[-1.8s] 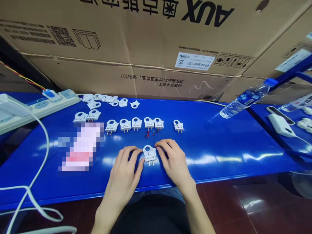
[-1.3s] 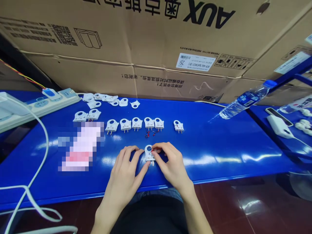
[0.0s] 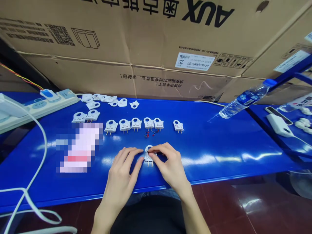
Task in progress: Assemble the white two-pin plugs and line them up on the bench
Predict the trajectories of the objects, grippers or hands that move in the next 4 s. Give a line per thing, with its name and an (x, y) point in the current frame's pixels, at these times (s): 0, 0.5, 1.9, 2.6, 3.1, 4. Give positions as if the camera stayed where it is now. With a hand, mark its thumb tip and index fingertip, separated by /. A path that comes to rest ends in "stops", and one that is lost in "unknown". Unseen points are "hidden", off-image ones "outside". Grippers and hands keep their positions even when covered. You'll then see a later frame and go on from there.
right hand: (151, 153)/(147, 151) (152, 152)/(148, 151) (152, 152)/(150, 153) (152, 151)/(150, 153) (153, 150)/(150, 153) (161, 150)/(154, 151)

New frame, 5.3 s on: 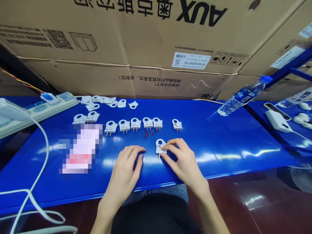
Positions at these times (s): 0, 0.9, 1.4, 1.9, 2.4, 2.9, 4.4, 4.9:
white two-pin plug: (160, 147) (168, 124) stops
white two-pin plug: (157, 123) (157, 123) (158, 125) (151, 140) (149, 147) (150, 145) stops
left hand: (142, 156)/(146, 152) (144, 157)/(147, 154) (141, 154)/(145, 151) (141, 154)/(141, 145) (146, 157)/(146, 149) (149, 154)/(149, 150) (149, 153)/(147, 144) (148, 152)/(146, 142)
right hand: (164, 152)/(161, 150) (168, 126)/(168, 124) (160, 128)/(160, 127) (153, 145)/(153, 142) (157, 136)/(152, 129) (156, 134)/(151, 130) (153, 140)/(150, 141) (152, 150)/(155, 147)

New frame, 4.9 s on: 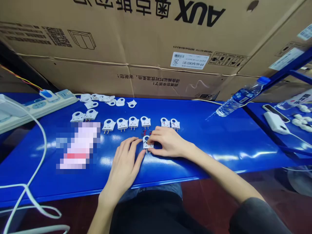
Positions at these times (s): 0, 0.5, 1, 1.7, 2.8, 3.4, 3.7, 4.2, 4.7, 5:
white two-pin plug: (148, 142) (156, 122) hidden hidden (155, 122) stops
white two-pin plug: (146, 122) (146, 122) (146, 122) (146, 122) (144, 143) (146, 144) stops
left hand: (144, 150)/(142, 141) (145, 151)/(141, 138) (145, 151)/(142, 138) (145, 151)/(141, 137) (138, 150)/(141, 145) (141, 151)/(145, 146) (141, 151)/(145, 146) (142, 151)/(145, 145) (143, 151)/(145, 148) (143, 151)/(145, 144)
right hand: (148, 149)/(151, 145) (156, 126)/(157, 124) (151, 128)/(148, 123) (149, 131)/(143, 126) (150, 147)/(150, 142) (151, 137)/(148, 137) (149, 141)/(146, 142) (148, 140)/(146, 141) (146, 143)/(144, 143) (148, 138)/(147, 139)

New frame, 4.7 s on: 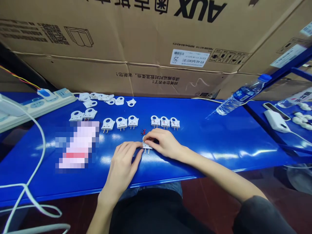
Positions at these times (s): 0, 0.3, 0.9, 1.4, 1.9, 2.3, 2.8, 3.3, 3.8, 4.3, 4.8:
white two-pin plug: (147, 144) (147, 143) (147, 141) (144, 120) stops
white two-pin plug: (133, 121) (133, 121) (133, 121) (133, 121) (133, 121) (133, 121) (133, 121) (133, 121) (133, 121) (133, 122) (134, 136)
left hand: (142, 150)/(144, 147) (143, 150)/(144, 143) (137, 148)/(142, 141) (138, 149)/(143, 140) (138, 147)/(143, 138) (137, 144)/(139, 132) (137, 144)/(139, 132) (138, 145)/(139, 133) (138, 145)/(139, 132) (137, 140)/(138, 129) (138, 145)/(139, 136)
right hand: (146, 142)/(144, 142) (148, 137)/(146, 138) (152, 146)/(149, 145) (148, 125)/(146, 124) (148, 125)/(146, 124) (146, 133)/(145, 131) (146, 135)/(145, 134) (147, 138)/(147, 137) (148, 138)/(144, 135) (150, 134)/(145, 132) (150, 133)/(148, 131)

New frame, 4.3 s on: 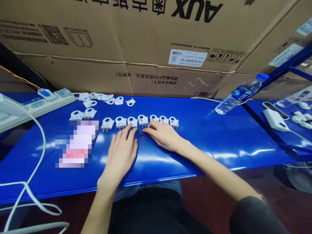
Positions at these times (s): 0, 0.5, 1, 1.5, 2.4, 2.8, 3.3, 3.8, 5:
white two-pin plug: (132, 122) (133, 135) (133, 135) (134, 135) (141, 137) (144, 140) (143, 141) (144, 141) (135, 133)
left hand: (136, 139)/(137, 128) (137, 144)/(138, 136) (137, 143)/(132, 135) (137, 143)/(133, 137) (140, 146)/(138, 137) (142, 146)/(141, 139) (142, 146)/(140, 141) (142, 147)/(142, 140) (135, 141)/(135, 135)
right hand: (149, 133)/(144, 131) (149, 132)/(147, 130) (152, 127)/(147, 121) (151, 128)/(147, 124) (146, 132)/(143, 130) (143, 137)/(142, 135) (143, 137)/(143, 137) (144, 136)/(143, 134) (148, 135)/(146, 135)

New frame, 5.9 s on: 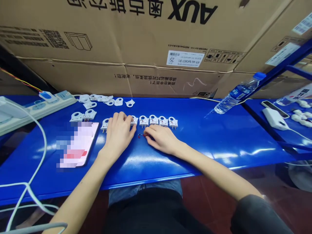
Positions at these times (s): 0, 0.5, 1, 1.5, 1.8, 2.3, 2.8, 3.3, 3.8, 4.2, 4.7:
white two-pin plug: (120, 123) (121, 123) (128, 136) (144, 141) (146, 144) (146, 144) (145, 141) (117, 126) (119, 121) stops
left hand: (135, 123)/(133, 122) (122, 125)/(120, 122) (125, 144)/(126, 139) (139, 147)/(143, 141) (141, 148)/(145, 143) (141, 149)/(145, 143) (141, 149)/(144, 144) (114, 132)/(114, 128) (117, 123)/(117, 121) (107, 128)/(105, 122) (104, 134)/(103, 132)
right hand: (147, 136)/(145, 136) (148, 136)/(145, 136) (147, 134)/(141, 133) (144, 137)/(142, 137) (145, 138)/(143, 140) (144, 139)/(143, 141) (148, 133)/(145, 134) (146, 139)/(140, 135) (145, 139)/(136, 131) (143, 140)/(140, 136) (142, 141)/(142, 141)

